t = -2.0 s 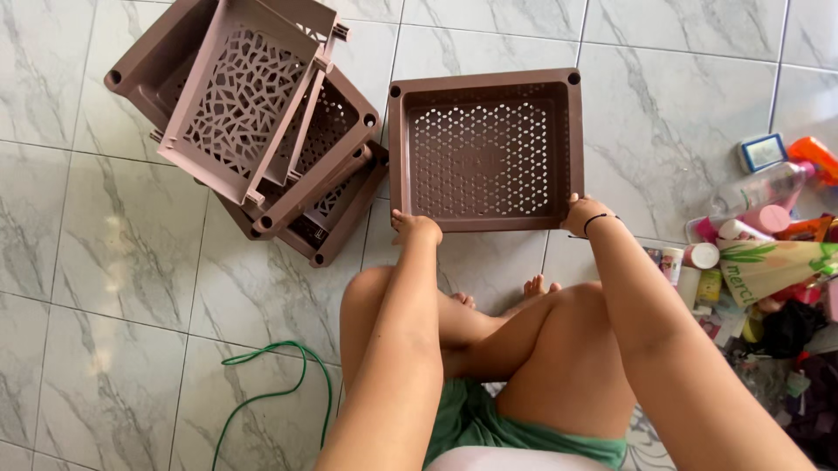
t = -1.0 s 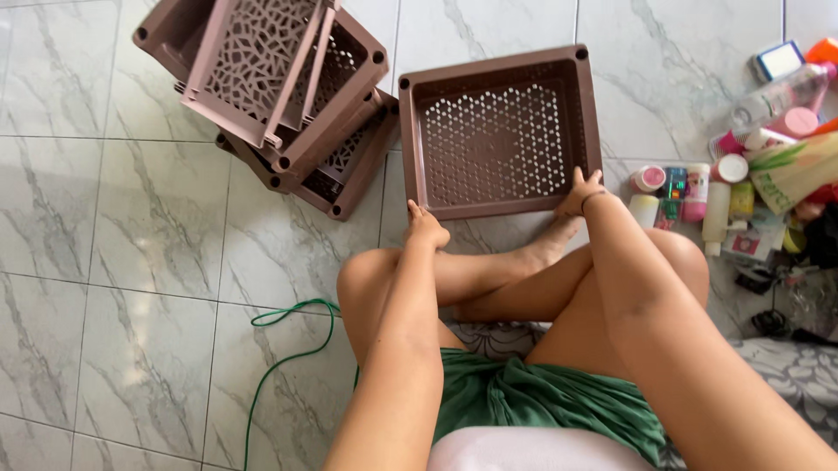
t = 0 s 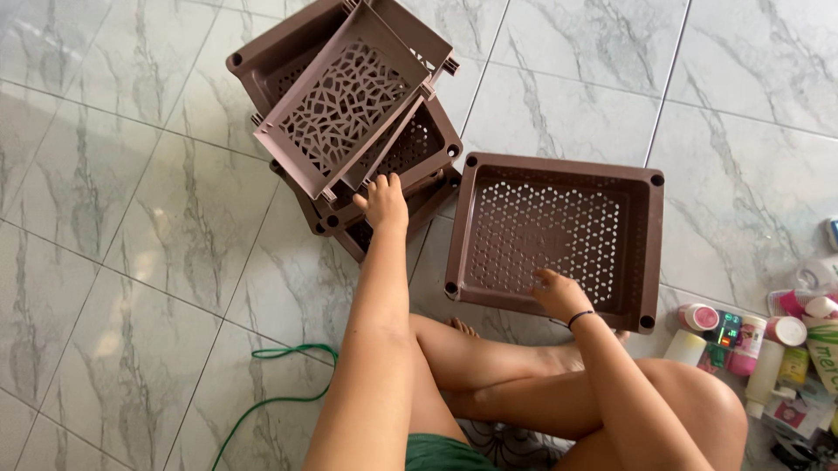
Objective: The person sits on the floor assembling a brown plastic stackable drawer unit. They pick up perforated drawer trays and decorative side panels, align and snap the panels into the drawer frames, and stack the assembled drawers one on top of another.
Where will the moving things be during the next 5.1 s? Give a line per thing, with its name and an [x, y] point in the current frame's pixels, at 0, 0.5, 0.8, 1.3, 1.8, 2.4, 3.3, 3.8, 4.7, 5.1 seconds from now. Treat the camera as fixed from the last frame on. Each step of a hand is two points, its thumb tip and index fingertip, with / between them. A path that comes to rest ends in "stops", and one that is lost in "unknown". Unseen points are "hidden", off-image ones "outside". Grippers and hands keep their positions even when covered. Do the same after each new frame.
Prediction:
brown perforated plastic tray: [555, 241] [555, 241] [555, 241] [555, 241] [555, 241] [555, 241] [555, 241] [540, 236] [585, 184] [582, 172]
brown lattice side panel: [343, 102] [341, 174] [339, 178] [337, 229] [335, 236] [389, 205] [640, 280] [611, 225] [573, 238] [581, 240]
brown lattice side panel: [399, 72] [414, 131] [415, 133] [420, 183] [382, 214] stops
brown perforated plastic tray: [343, 102] [337, 121] [337, 123] [339, 166] [344, 180] stops
stack of brown trays and panels: [367, 183] [365, 199] [362, 202] [359, 239] [387, 270] stops
left hand: [392, 188]/[391, 168] [413, 252]/[410, 233] [411, 269]/[396, 231] [412, 293]/[404, 285] [401, 239]/[407, 228] [438, 250]/[436, 246] [517, 209]/[539, 197] [482, 259]/[467, 245] [571, 305]/[535, 282] [516, 264]/[502, 222]
right hand: [531, 288]/[536, 270] [523, 292]/[529, 278] [509, 284]/[513, 270] [510, 293]/[515, 280] [541, 291]/[544, 273] [535, 292]/[547, 246] [690, 294]/[703, 266] [624, 281]/[633, 268] [620, 289]/[632, 270] [626, 276]/[638, 252]

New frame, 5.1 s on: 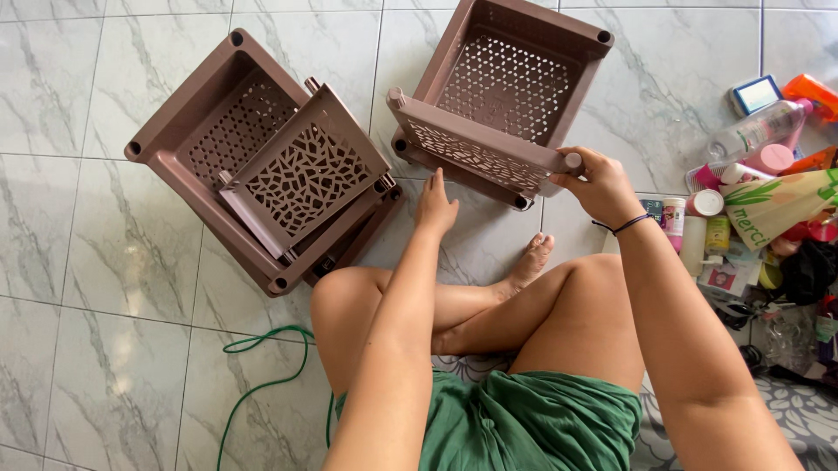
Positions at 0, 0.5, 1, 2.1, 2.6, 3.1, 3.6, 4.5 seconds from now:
brown perforated plastic tray: [504, 92] [511, 94] [519, 104] [526, 120] stops
brown lattice side panel: [477, 149] [476, 134] [511, 172] [527, 205] stops
left hand: [460, 198]/[437, 162] [468, 216]/[482, 184] [522, 232]/[509, 196] [425, 142]/[419, 128] [425, 140]/[421, 134] [418, 144]/[416, 141] [421, 143]/[418, 139] [426, 141]/[420, 137]
right hand: [553, 180]/[560, 154] [554, 175]/[560, 152] [596, 198]/[595, 173] [610, 206]/[605, 181] [607, 206]/[605, 179] [597, 205]/[594, 179] [596, 206]/[596, 182] [599, 199]/[597, 179]

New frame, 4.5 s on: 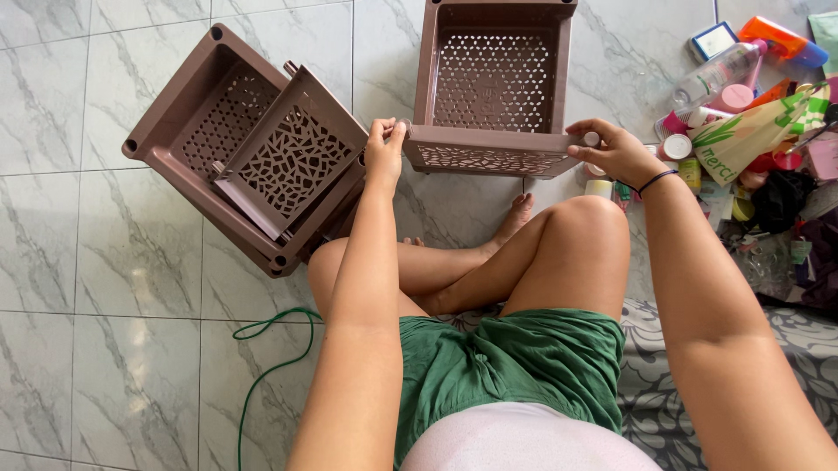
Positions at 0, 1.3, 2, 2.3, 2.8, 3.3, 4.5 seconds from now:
brown perforated plastic tray: [495, 82] [494, 94] [481, 100] [482, 106] [468, 127] stops
brown lattice side panel: [492, 153] [391, 24] outside [401, 1] outside [427, 11] [427, 11]
brown lattice side panel: [292, 157] [292, 157] [292, 157] [287, 155] [295, 154] [334, 76] [495, 138]
left hand: [403, 113]/[397, 112] [385, 101]/[351, 69] [401, 79]/[378, 47] [372, 142]/[349, 117] [364, 152]/[365, 147] [399, 141]/[407, 137] [411, 169]/[384, 122]
right hand: [572, 152]/[569, 135] [551, 187]/[552, 157] [497, 192]/[495, 183] [511, 202]/[504, 188] [443, 210]/[442, 198] [469, 123]/[469, 111] [575, 114]/[579, 104]

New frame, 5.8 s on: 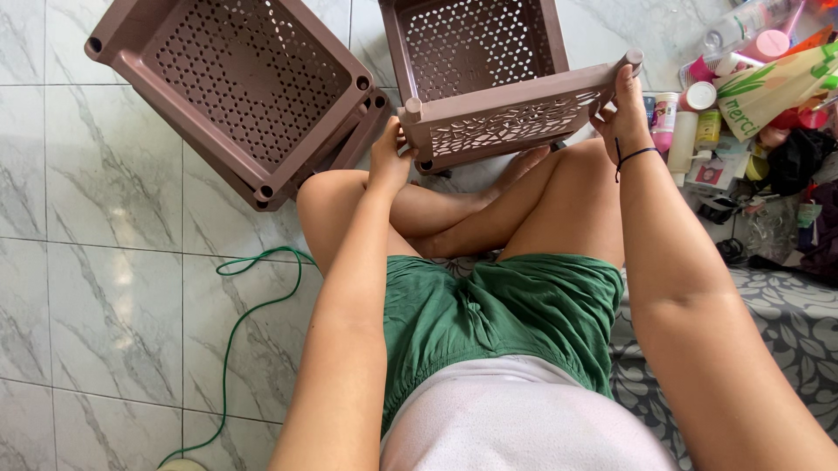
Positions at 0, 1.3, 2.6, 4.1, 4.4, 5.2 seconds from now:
brown lattice side panel: [513, 118] [512, 123] [501, 122] [559, 84] [559, 84] [546, 80]
brown perforated plastic tray: [233, 68] [233, 68] [233, 68] [246, 58] [268, 46] outside
left hand: [417, 147]/[412, 118] [423, 160]/[417, 132] [413, 153]/[405, 136] [336, 149]/[327, 135] [344, 153]/[333, 130] [471, 145]/[462, 113]
right hand: [632, 56]/[610, 55] [635, 47]/[610, 67] [610, 41]/[593, 57] [448, 58]/[462, 34] [380, 63]/[413, 26] outside

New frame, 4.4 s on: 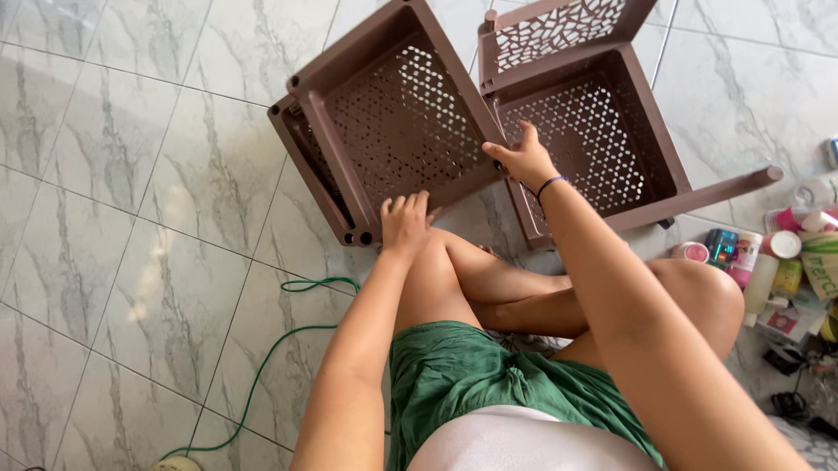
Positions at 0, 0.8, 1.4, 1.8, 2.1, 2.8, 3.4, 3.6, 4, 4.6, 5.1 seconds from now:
brown lattice side panel: [655, 209] [644, 206] [577, 201] [574, 202] [579, 199] [577, 205] [580, 210] stops
brown perforated plastic tray: [397, 115] [512, 49] [599, 66] [599, 69] [622, 61] [635, 72] [635, 83] [631, 87] [630, 87] [624, 89] [631, 93]
left hand: [429, 215]/[425, 192] [561, 246]/[563, 219] [497, 200]/[498, 179] [500, 199]/[492, 172] [502, 189]/[509, 162] [495, 172]/[498, 149] [486, 148]/[487, 139] [484, 150]/[488, 141] [484, 152]/[489, 144] [481, 149]/[487, 143] [490, 152]/[492, 145]
right hand: [486, 148]/[521, 122] [621, 117]/[621, 109] [696, 138]/[692, 144] [703, 129]/[701, 133] [721, 136]/[714, 142] [737, 138]/[734, 143] [724, 152]/[726, 157] [720, 155]/[723, 159] [719, 159]/[719, 164] [712, 158]/[713, 163] [718, 164]/[719, 170]

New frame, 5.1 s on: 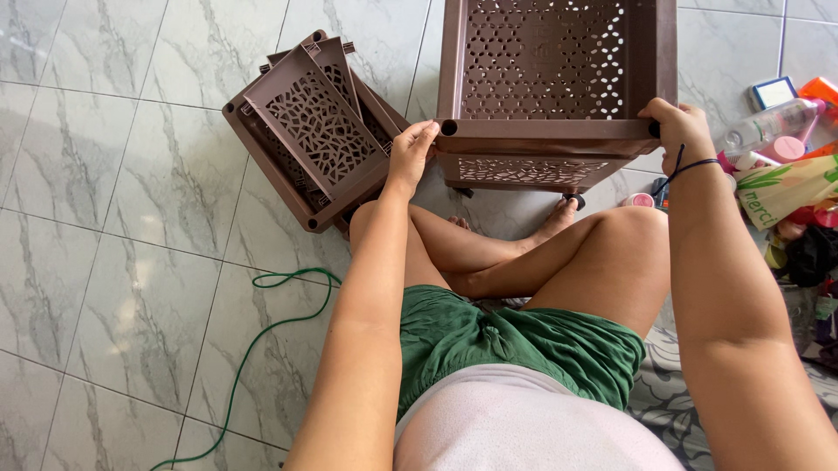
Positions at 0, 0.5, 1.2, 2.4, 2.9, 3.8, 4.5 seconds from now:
brown lattice side panel: [532, 171] [533, 170] [529, 168] [531, 172] [531, 172] [562, 151] [512, 139]
brown perforated plastic tray: [555, 47] [556, 45] [554, 48] [534, 55] [534, 55] [557, 37] [593, 44]
left hand: [437, 118]/[441, 115] [436, 112]/[442, 111] [438, 115]/[437, 104] [503, 146]/[522, 122] [506, 147]/[524, 122] [484, 146]/[479, 118] [465, 85]/[442, 50]
right hand: [647, 110]/[649, 116] [644, 109]/[644, 114] [639, 105]/[643, 115] [630, 135]/[612, 137] [628, 138]/[618, 139] [680, 84]/[684, 89] [639, 121]/[698, 102]

